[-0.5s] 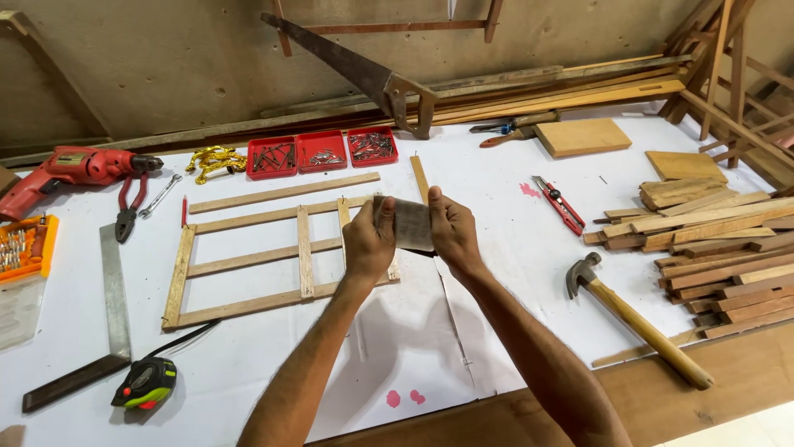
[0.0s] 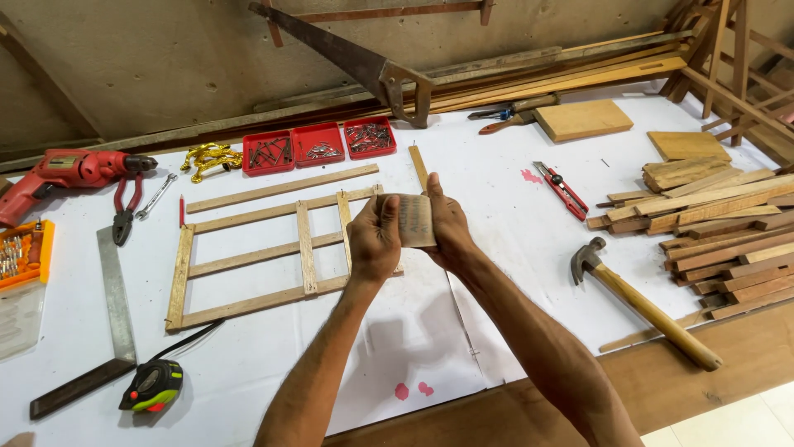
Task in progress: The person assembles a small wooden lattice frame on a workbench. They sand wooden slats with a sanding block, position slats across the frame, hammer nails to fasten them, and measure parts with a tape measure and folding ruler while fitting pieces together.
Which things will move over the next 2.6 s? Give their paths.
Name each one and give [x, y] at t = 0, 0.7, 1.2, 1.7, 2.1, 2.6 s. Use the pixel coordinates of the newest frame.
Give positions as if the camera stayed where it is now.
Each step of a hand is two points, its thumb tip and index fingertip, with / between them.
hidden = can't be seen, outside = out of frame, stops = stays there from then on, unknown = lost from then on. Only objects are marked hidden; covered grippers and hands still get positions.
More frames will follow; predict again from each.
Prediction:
folded reddish-brown sandpaper: [413, 220] [454, 229] [440, 189] [428, 190] [423, 186] [414, 169]
left hand: [396, 200]/[405, 208] [433, 208]/[444, 224] [430, 199]/[433, 179] [425, 211]/[425, 190] [410, 208]/[417, 186] [404, 185]/[409, 169]
right hand: [437, 176]/[409, 207] [462, 229]/[458, 225] [458, 196]/[444, 183] [448, 201]/[431, 188] [438, 200]/[426, 185] [428, 182]/[418, 171]

